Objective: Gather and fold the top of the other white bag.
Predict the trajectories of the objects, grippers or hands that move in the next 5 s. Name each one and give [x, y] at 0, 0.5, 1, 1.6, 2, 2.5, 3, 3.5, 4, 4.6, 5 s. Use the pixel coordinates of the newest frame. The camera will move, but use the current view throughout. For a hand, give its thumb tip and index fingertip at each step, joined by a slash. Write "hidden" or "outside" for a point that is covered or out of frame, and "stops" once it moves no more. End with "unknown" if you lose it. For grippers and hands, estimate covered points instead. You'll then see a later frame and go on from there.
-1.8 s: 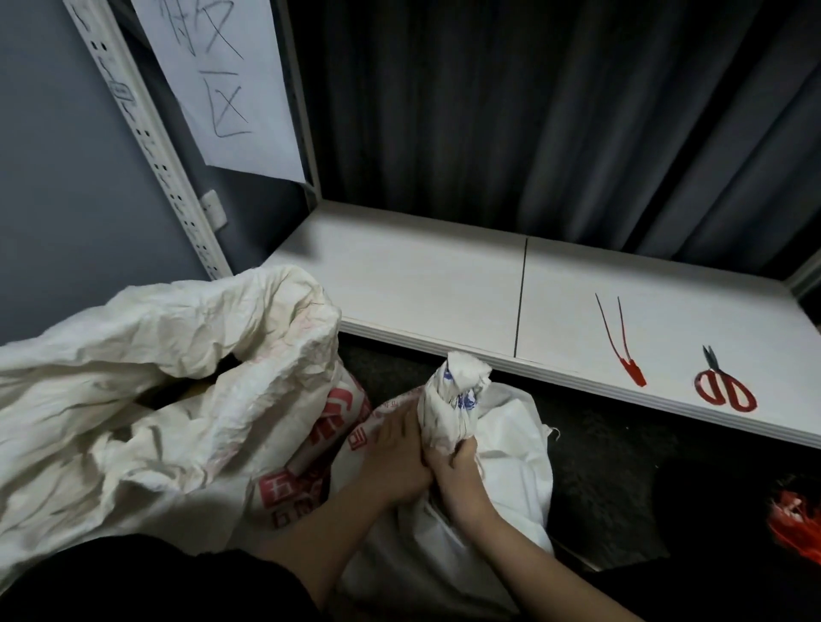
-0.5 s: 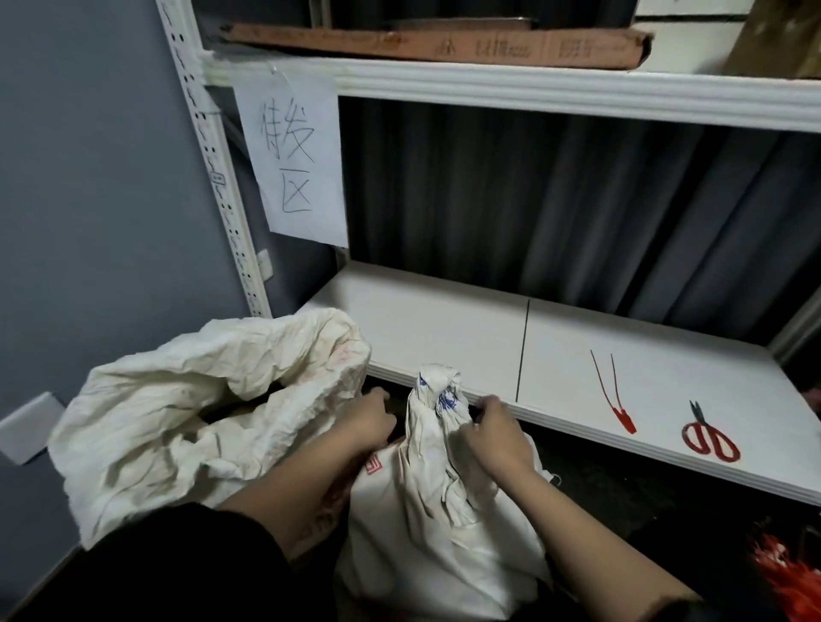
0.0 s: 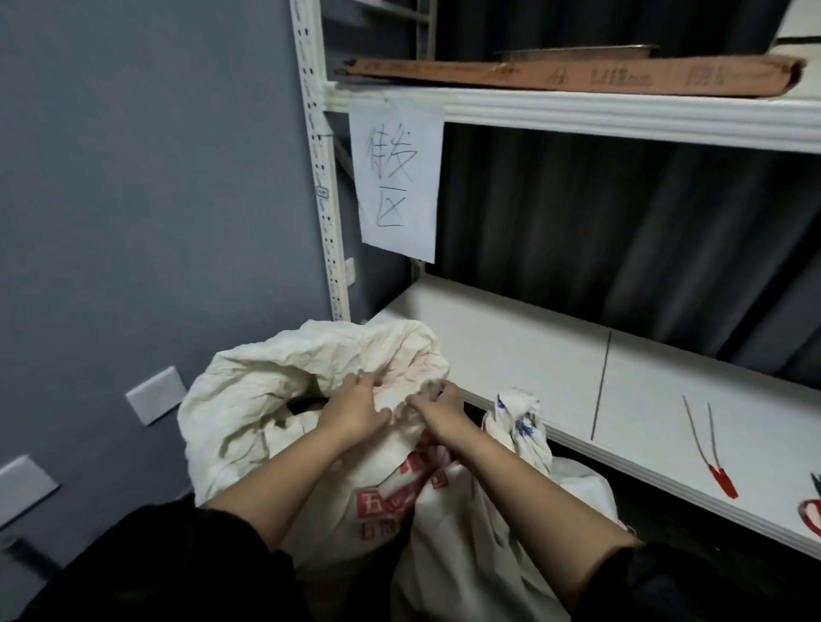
white woven sack with red and green print: [327, 442] [320, 424] [321, 409] [330, 426] [326, 424] [321, 438] [336, 414] [343, 396] [343, 384] [346, 399] [336, 375]
left hand: [389, 404]/[375, 375] [393, 399]/[377, 371] [323, 301]/[321, 282] [375, 335]/[376, 301] [381, 352]/[370, 310] [343, 351]/[351, 338] [389, 354]/[390, 325] [329, 292]/[336, 259] [293, 180]/[294, 171] [286, 321]/[281, 307] [233, 158]/[222, 157]
right hand: [399, 395]/[428, 385] [392, 347]/[393, 333] [386, 348]/[374, 363] [402, 226]/[399, 218] [406, 349]/[426, 323] [399, 344]/[421, 358] [382, 252]/[383, 257] [439, 215]/[433, 213] [419, 238]/[429, 212] [394, 178]/[375, 180] [430, 210]/[421, 181]

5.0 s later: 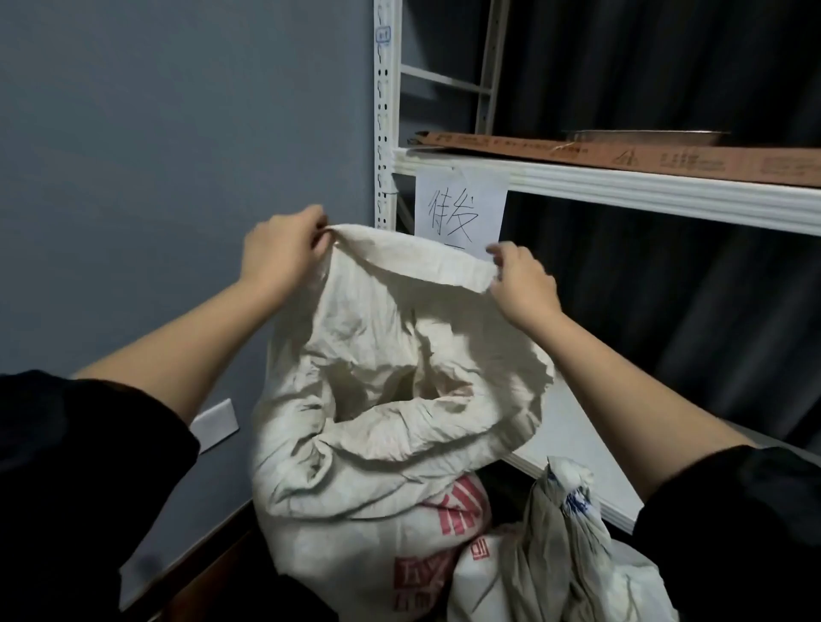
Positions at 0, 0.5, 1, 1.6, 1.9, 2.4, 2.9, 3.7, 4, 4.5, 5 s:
white woven sack with red and green print: [391, 430] [397, 443] [388, 440] [388, 442] [401, 430] [402, 406] [402, 403] [400, 392] [401, 386] [394, 382] [390, 388]
left hand: [328, 227]/[318, 224] [362, 324]/[349, 317] [336, 243]/[333, 232] [363, 219]/[371, 212] [357, 267]/[350, 236] [343, 283]/[348, 299] [335, 266]/[320, 264] [356, 295]/[356, 290] [323, 291]/[337, 278] [320, 291]/[334, 284] [393, 310]/[368, 305]
right hand: [499, 279]/[491, 251] [432, 236]/[420, 238] [409, 282]/[408, 234] [392, 317]/[400, 316] [446, 212]/[429, 209] [436, 189]/[463, 170] [459, 190]/[451, 193] [439, 176]/[462, 148] [437, 253]/[463, 243] [450, 230]/[453, 232] [382, 143]/[401, 154]

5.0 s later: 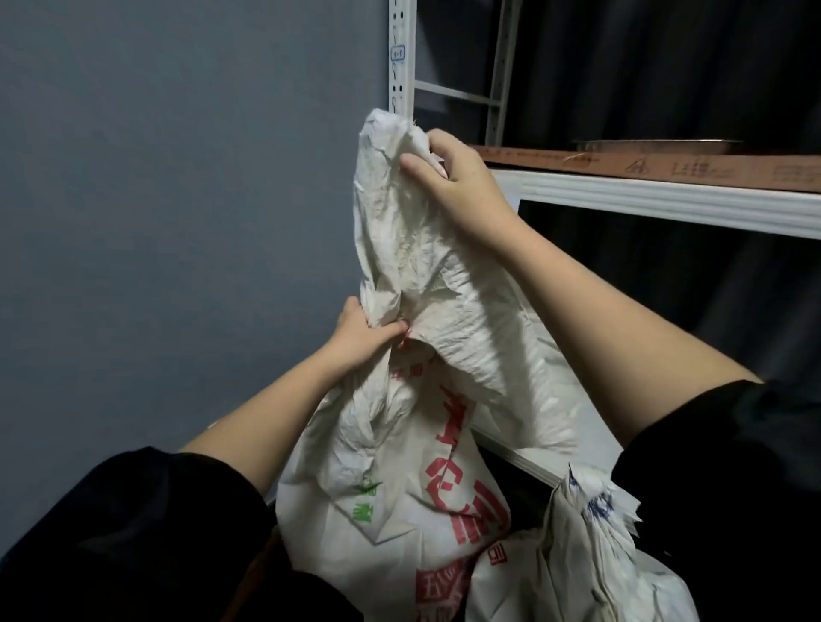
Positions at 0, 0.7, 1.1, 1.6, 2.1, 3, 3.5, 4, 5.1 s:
white woven sack with red and green print: [410, 391] [391, 392] [392, 392] [403, 392] [396, 397] [410, 393] [394, 392] [406, 394] [414, 379]
left hand: [412, 317]/[387, 312] [340, 300]/[342, 286] [336, 294]/[336, 286] [419, 335]/[406, 311] [372, 312]/[366, 289] [410, 305]/[402, 291] [382, 311]/[388, 307] [423, 329]/[419, 329] [418, 312]/[419, 312]
right hand: [405, 159]/[423, 169] [468, 251]/[471, 245] [435, 267]/[445, 261] [430, 176]/[434, 174] [440, 253]/[461, 198] [408, 139]/[421, 145] [486, 186]/[549, 195] [473, 201]/[473, 207] [432, 301]/[426, 301]

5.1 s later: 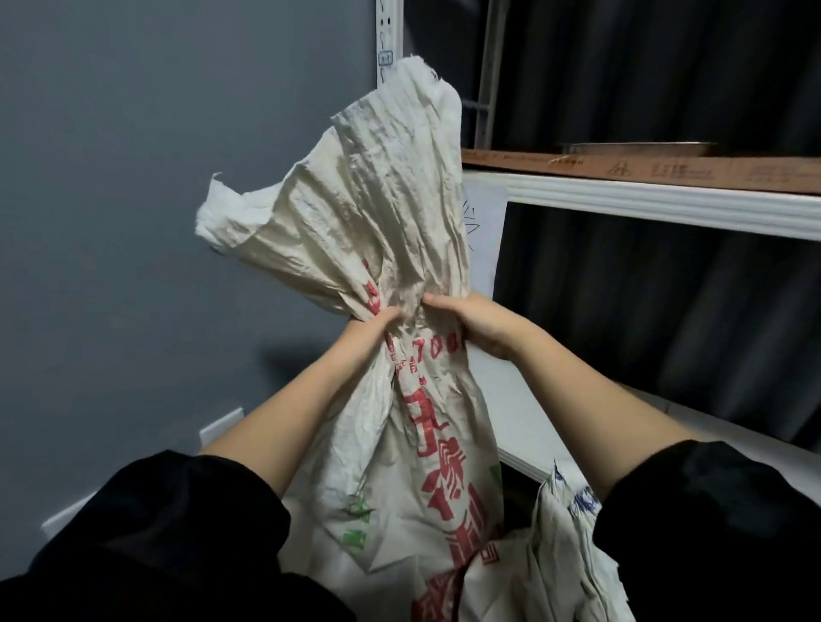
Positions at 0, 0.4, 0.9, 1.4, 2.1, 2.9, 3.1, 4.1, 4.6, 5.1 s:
white woven sack with red and green print: [404, 378] [399, 384] [400, 391] [397, 386] [409, 402] [387, 413] [386, 421] [401, 458] [411, 480] [405, 458]
left hand: [407, 313]/[408, 313] [421, 337]/[420, 321] [422, 303]/[413, 303] [432, 260]/[431, 261] [432, 374]/[419, 327] [409, 372]/[410, 362] [420, 400]/[423, 390] [421, 382]/[395, 367] [430, 380]/[397, 374] [424, 382]/[415, 400]
right hand: [421, 301]/[415, 302] [389, 280]/[388, 288] [394, 357]/[419, 316] [367, 332]/[371, 323] [390, 297]/[382, 308] [423, 341]/[387, 317] [418, 329]/[376, 308] [410, 381]/[416, 347] [357, 405]/[367, 401] [438, 396]/[407, 341]

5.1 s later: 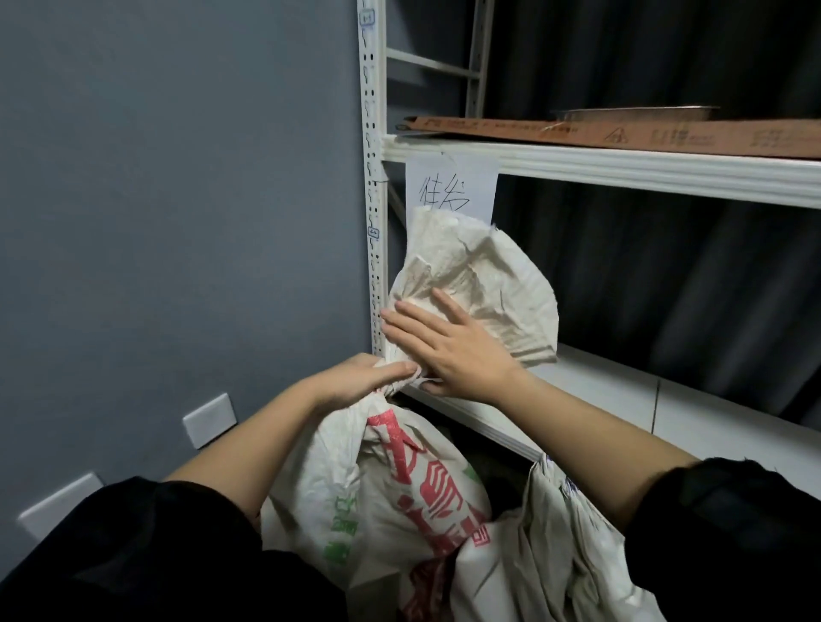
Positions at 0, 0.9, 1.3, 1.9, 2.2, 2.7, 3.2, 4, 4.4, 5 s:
white woven sack with red and green print: [391, 442] [399, 476] [393, 467] [396, 457] [394, 453] [394, 469] [394, 471] [396, 463] [396, 461] [383, 467]
left hand: [410, 365]/[402, 382] [416, 399]/[402, 357] [407, 366]/[385, 352] [383, 346]/[381, 374] [427, 339]/[392, 380] [415, 394]/[412, 337] [423, 385]/[420, 356] [426, 377]/[413, 376] [400, 384]/[379, 377] [376, 387]/[361, 373]
right hand: [425, 378]/[391, 322] [416, 401]/[415, 408] [415, 347]/[417, 311] [418, 407]/[404, 372] [448, 360]/[411, 314] [431, 384]/[434, 363] [480, 346]/[468, 362] [424, 399]/[419, 319] [438, 353]/[443, 334] [419, 374]/[426, 338]

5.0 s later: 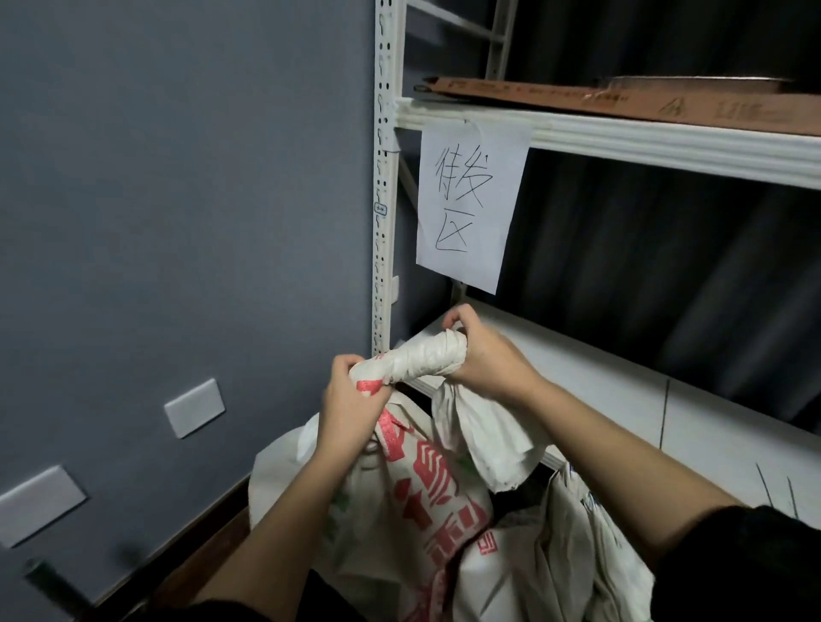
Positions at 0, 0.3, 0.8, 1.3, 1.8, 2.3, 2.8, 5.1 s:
white woven sack with red and green print: [391, 475] [387, 466] [379, 465] [386, 474] [376, 476] [375, 482] [370, 484] [370, 486]
left hand: [386, 384]/[369, 366] [385, 363]/[385, 350] [423, 365]/[416, 359] [409, 360]/[409, 352] [376, 352]/[372, 348] [378, 347]/[367, 343] [387, 356]/[376, 351] [383, 385]/[362, 367]
right hand: [436, 371]/[445, 330] [414, 375]/[430, 341] [381, 365]/[393, 340] [390, 406]/[375, 341] [370, 413]/[378, 371] [376, 420]/[392, 382] [383, 453]/[388, 413] [353, 402]/[390, 384]

